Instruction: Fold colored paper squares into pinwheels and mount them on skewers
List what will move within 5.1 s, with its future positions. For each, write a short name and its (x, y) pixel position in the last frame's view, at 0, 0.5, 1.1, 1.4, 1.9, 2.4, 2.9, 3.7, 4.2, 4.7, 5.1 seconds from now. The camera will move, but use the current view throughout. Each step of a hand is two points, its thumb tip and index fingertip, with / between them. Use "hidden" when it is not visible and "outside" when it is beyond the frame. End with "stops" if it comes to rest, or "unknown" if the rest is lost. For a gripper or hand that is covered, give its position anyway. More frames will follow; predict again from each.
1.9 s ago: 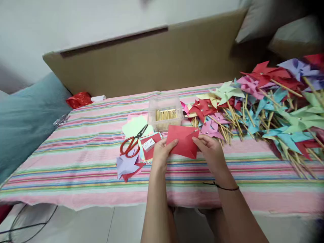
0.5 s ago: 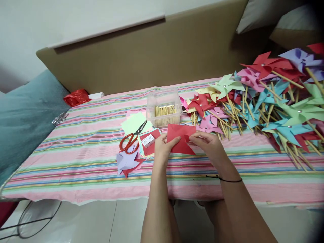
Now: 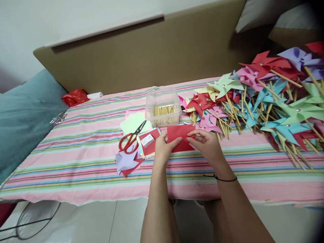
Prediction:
red paper pinwheel sheet: (181, 138) (181, 140) (181, 138) (181, 138) (182, 139) (182, 141) (183, 154) (187, 154) stops
left hand: (184, 137)/(179, 132) (183, 137)/(178, 133) (183, 135)/(177, 132) (181, 133)/(176, 132) (184, 136)/(174, 133) (178, 134)/(170, 132) (179, 142)/(175, 134) (188, 149)/(179, 133) (190, 151)/(181, 140) (187, 151)/(181, 140) (187, 151)/(180, 141)
right hand: (186, 138)/(189, 137) (186, 138)/(189, 136) (185, 135)/(195, 124) (187, 135)/(196, 124) (186, 137)/(196, 124) (187, 139)/(195, 125) (186, 152)/(188, 136) (188, 150)/(190, 135) (188, 151)/(189, 135) (188, 151)/(189, 136) (186, 152)/(188, 137)

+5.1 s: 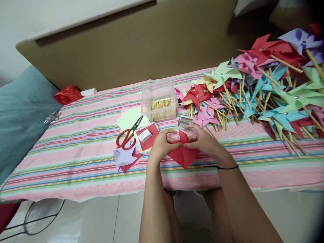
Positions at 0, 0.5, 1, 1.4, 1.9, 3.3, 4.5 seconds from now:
red paper pinwheel sheet: (183, 149) (182, 136) (178, 136) (178, 136) (178, 137) (179, 136) (183, 133)
left hand: (184, 144)/(177, 135) (182, 132)/(168, 123) (177, 129)/(164, 122) (177, 130)/(164, 122) (178, 130)/(164, 122) (178, 130)/(165, 123) (174, 128)/(167, 124)
right hand: (183, 145)/(184, 130) (186, 130)/(194, 120) (180, 133)/(188, 122) (179, 134)/(188, 122) (180, 134)/(187, 121) (180, 131)/(192, 120) (185, 129)/(196, 121)

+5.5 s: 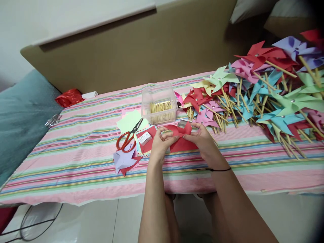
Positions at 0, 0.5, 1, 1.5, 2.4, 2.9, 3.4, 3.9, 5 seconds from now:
red paper pinwheel sheet: (182, 139) (181, 141) (182, 139) (183, 140) (181, 142) (181, 141) (181, 142) (179, 140) (166, 129)
left hand: (180, 135)/(168, 130) (181, 136)/(166, 132) (178, 134)/(175, 137) (182, 138)/(173, 135) (182, 136)/(166, 134) (181, 136)/(166, 131) (181, 135)/(166, 130) (179, 134)/(164, 128) (163, 128)/(154, 128)
right hand: (182, 134)/(190, 125) (182, 136)/(190, 125) (184, 134)/(193, 125) (183, 135)/(192, 125) (182, 137)/(190, 127) (182, 136)/(190, 126) (181, 136)/(189, 126) (181, 135)/(188, 123) (182, 134)/(177, 128)

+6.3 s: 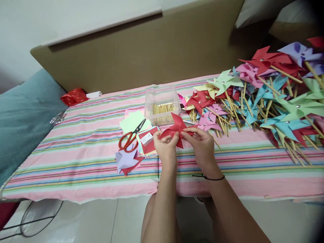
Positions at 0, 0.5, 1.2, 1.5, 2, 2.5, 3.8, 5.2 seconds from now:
red paper pinwheel sheet: (179, 130) (181, 129) (181, 129) (180, 129) (182, 130) (186, 137) (165, 133) (172, 132)
left hand: (178, 132)/(162, 132) (181, 131)/(164, 132) (181, 131)/(165, 132) (180, 132)/(163, 132) (181, 132)/(164, 132) (183, 136)/(171, 130) (162, 132)/(151, 132) (170, 133)/(154, 131)
right hand: (182, 133)/(184, 131) (184, 132)/(185, 130) (183, 133)/(186, 131) (182, 134)/(191, 131) (184, 132)/(199, 121) (186, 137)/(196, 125) (185, 133)/(186, 135) (184, 132)/(185, 130)

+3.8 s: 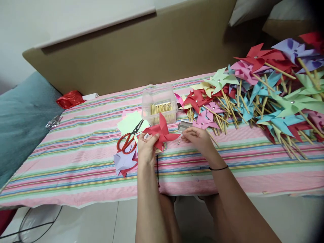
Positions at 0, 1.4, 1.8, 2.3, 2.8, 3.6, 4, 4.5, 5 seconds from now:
red paper pinwheel sheet: (162, 134) (169, 132) (172, 132) (173, 132) (172, 132) (174, 132) (174, 134) (176, 133) (177, 134)
left hand: (159, 133)/(149, 133) (167, 134)/(152, 132) (172, 135)/(156, 132) (173, 135)/(157, 131) (173, 135)/(156, 132) (174, 135)/(158, 132) stops
right hand: (182, 133)/(183, 135) (181, 132)/(182, 130) (177, 136)/(176, 135) (176, 135)/(175, 136) (177, 135)/(175, 136) (177, 135)/(177, 135) (177, 136)/(178, 135) (178, 136)/(189, 123) (177, 137)/(188, 118)

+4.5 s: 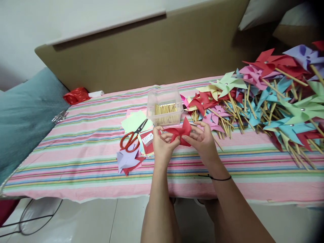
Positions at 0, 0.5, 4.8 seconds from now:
red paper pinwheel sheet: (181, 134) (182, 135) outside

